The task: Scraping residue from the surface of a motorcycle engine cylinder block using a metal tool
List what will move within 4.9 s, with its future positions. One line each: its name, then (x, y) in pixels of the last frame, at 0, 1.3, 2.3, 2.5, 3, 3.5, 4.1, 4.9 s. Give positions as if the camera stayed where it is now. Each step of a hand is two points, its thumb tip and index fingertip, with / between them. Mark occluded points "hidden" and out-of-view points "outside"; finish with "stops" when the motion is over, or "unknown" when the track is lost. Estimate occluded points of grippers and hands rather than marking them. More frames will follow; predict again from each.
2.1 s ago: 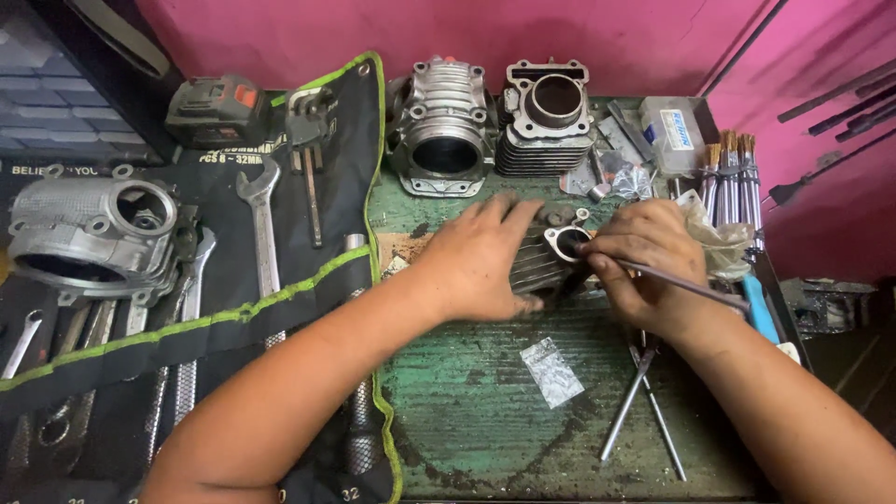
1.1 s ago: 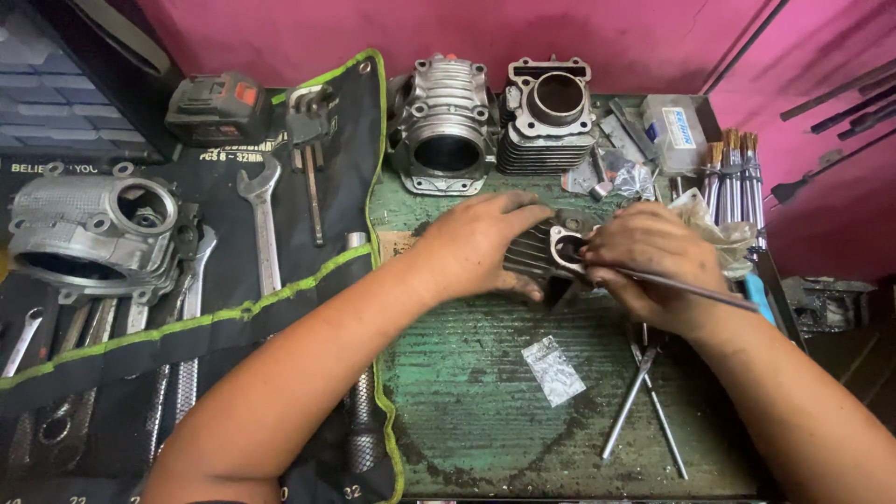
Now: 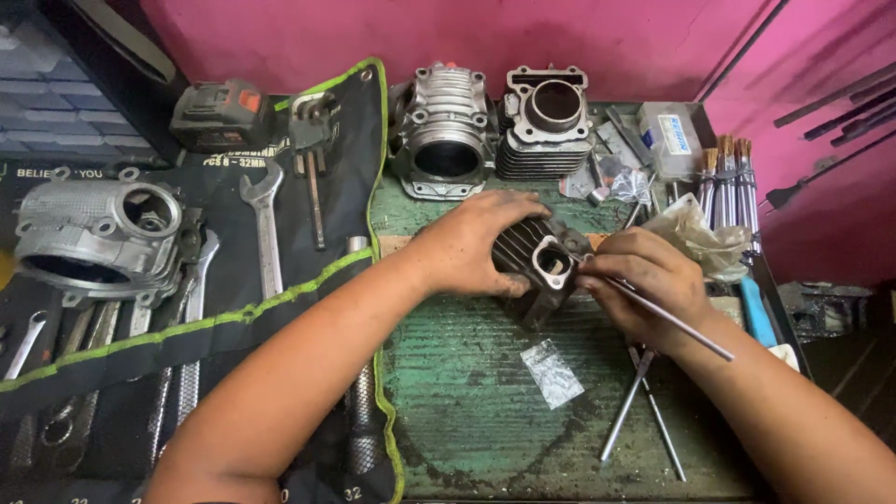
dirty finned engine cylinder block: (538, 263) (530, 256) (528, 257) (527, 254) (523, 249) (526, 251) (545, 250) (536, 238)
long thin metal scraper: (647, 305) (624, 296) (615, 300) (611, 298) (611, 290) (608, 293) (648, 266) (647, 315)
left hand: (526, 288)/(547, 210) (506, 271)/(533, 198) (504, 269)/(539, 199) (501, 259)/(539, 204) (490, 255)/(536, 190) (494, 298)/(540, 203) (543, 293)/(530, 186) (541, 274)/(502, 206)
right hand: (581, 277)/(578, 266) (575, 289)/(568, 279) (562, 292)/(556, 283) (563, 283)/(555, 278) (565, 279)/(559, 271) (562, 288)/(554, 279) (612, 249)/(604, 238) (601, 293)/(605, 286)

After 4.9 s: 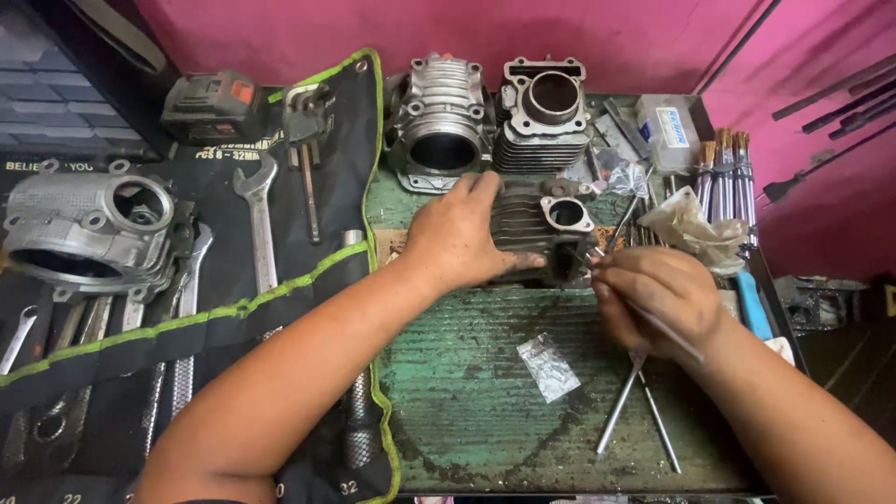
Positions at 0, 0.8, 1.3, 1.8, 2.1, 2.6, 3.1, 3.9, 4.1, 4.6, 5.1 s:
long thin metal scraper: (643, 308) (624, 285) (603, 291) (602, 294) (601, 308) (609, 296) (588, 312) (588, 288) (592, 297) (582, 302) (576, 314)
left hand: (536, 268)/(498, 200) (538, 258)/(486, 195) (532, 260)/(484, 199) (526, 264)/(487, 195) (525, 262)/(487, 194) (524, 260)/(497, 186) (525, 261)/(501, 186) (531, 253)/(499, 183) (527, 253)/(501, 181) (525, 252)/(501, 177) (518, 252)/(506, 183)
right hand: (597, 286)/(601, 280) (589, 262)/(591, 257) (570, 268)/(567, 259) (564, 279)/(560, 272) (560, 299)/(560, 291) (573, 274)/(573, 261) (554, 289)/(554, 281) (554, 275)/(553, 267) (565, 272)/(560, 248) (573, 286)/(562, 260) (562, 306)/(566, 300)

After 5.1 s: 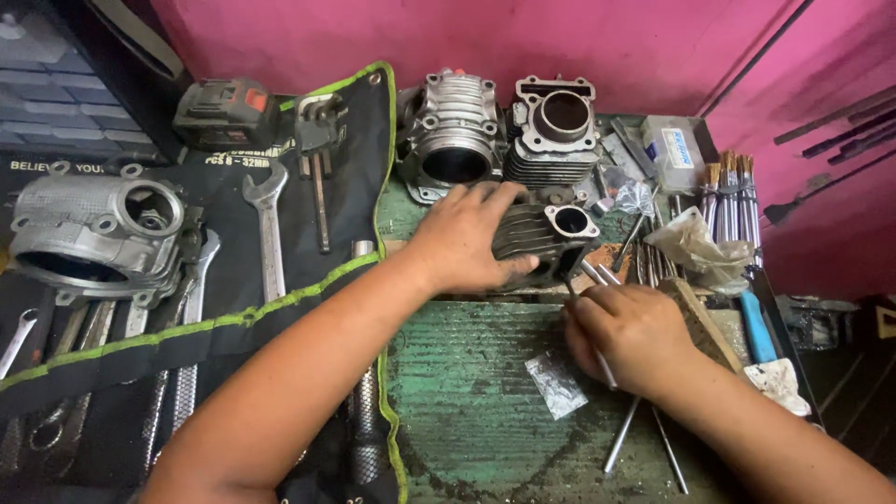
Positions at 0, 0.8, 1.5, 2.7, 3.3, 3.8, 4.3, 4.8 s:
long thin metal scraper: (588, 329) (588, 347) (593, 337) (558, 357) (566, 353) (648, 350) (635, 326) (637, 301)
left hand: (533, 266)/(522, 198) (545, 260)/(516, 199) (547, 262)/(516, 200) (538, 260)/(521, 193) (537, 263)/(522, 195) (531, 241)/(512, 199) (510, 226)/(492, 224) (517, 233)/(524, 173)
right hand: (573, 321)/(577, 315) (556, 332)/(557, 324) (569, 321)/(562, 310) (531, 350)/(523, 339) (540, 342)/(537, 330) (620, 326)/(604, 316) (601, 317)/(592, 299) (599, 284)/(596, 273)

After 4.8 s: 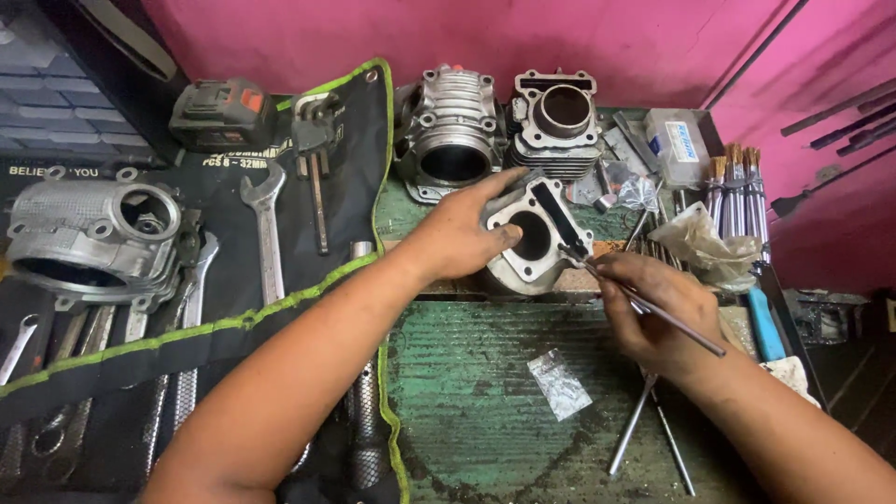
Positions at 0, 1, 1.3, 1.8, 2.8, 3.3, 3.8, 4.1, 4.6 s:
dirty finned engine cylinder block: (533, 237) (516, 240) (515, 242) (515, 241) (516, 242) (521, 251) stops
long thin metal scraper: (641, 301) (616, 317) (621, 310) (623, 314) (625, 329) (629, 314) (618, 346) (618, 346) (620, 336)
left hand: (518, 232)/(524, 171) (498, 225)/(477, 196) (498, 223)/(478, 195) (500, 224)/(480, 198) (502, 227)/(480, 184) (524, 311)/(549, 224) (521, 315)/(543, 222) stops
right hand: (602, 284)/(599, 272) (578, 301)/(565, 285) (588, 295)/(575, 280) (580, 301)/(571, 289) (577, 316)/(564, 305) (587, 302)/(575, 285) (574, 337)/(559, 323) (574, 338)/(557, 324) (579, 322)/(566, 307)

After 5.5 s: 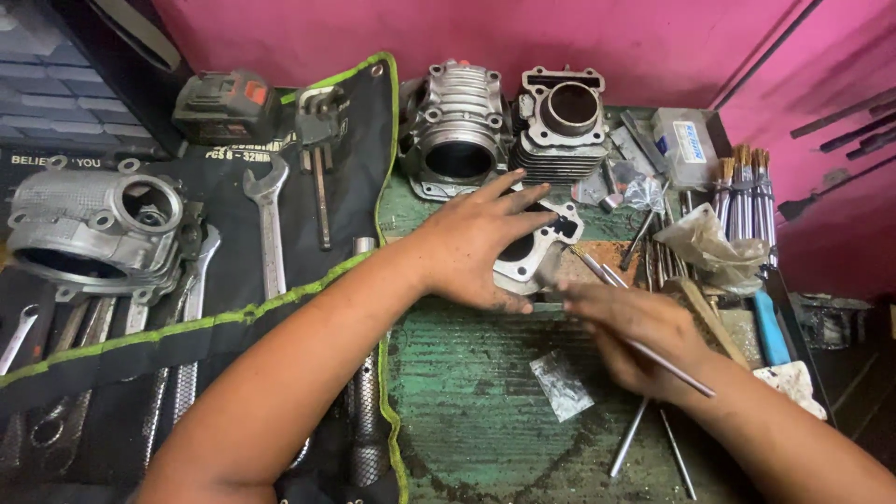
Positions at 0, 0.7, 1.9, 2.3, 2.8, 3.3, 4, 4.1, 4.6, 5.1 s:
long thin metal scraper: (626, 339) (630, 327) (655, 313) (655, 298) (651, 297) (650, 305) (643, 315) (645, 311) (647, 318) (650, 297)
right hand: (578, 331)/(565, 312) (591, 312)/(580, 298) (599, 303)/(585, 297) (604, 287)/(593, 282) (617, 278)/(610, 268) (608, 285)/(599, 276) (596, 308)/(584, 296) (599, 303)/(584, 295) (602, 313)/(582, 295) (596, 291)/(586, 280)

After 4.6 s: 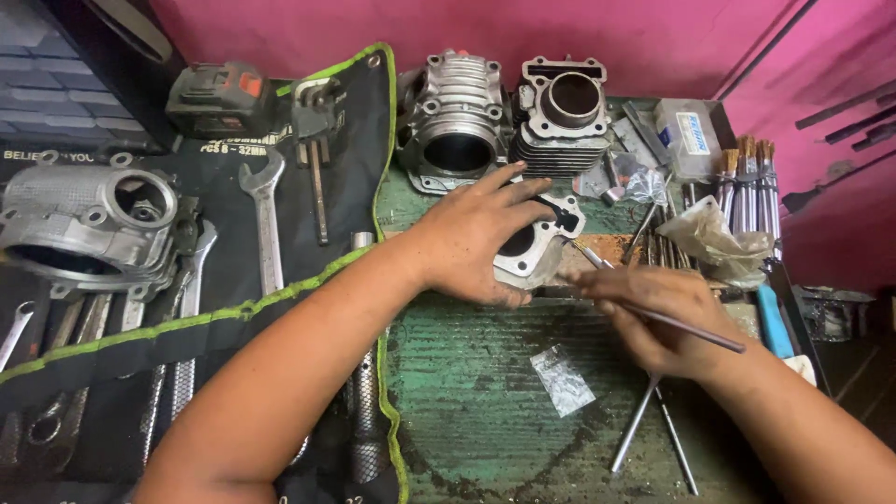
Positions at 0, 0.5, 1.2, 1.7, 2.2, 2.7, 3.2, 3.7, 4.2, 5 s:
long thin metal scraper: (650, 314) (652, 293) (643, 310) (621, 353) (613, 346) (621, 380) (657, 327) (675, 282) (652, 293) (623, 323)
left hand: (519, 306)/(551, 214) (518, 306)/(547, 218) (527, 304)/(548, 219) (545, 269)/(547, 219) (542, 265)/(548, 220) (540, 260)/(553, 212) (508, 303)/(548, 211) (512, 281)/(542, 204) (512, 293)/(540, 204) (510, 297)/(543, 210)
right hand: (604, 309)/(584, 291) (598, 287)/(588, 276) (596, 300)/(584, 289) (572, 337)/(557, 327) (568, 333)/(557, 320) (577, 353)/(563, 342) (614, 311)/(600, 303) (631, 269)/(620, 273) (600, 273)/(597, 274) (572, 306)/(574, 302)

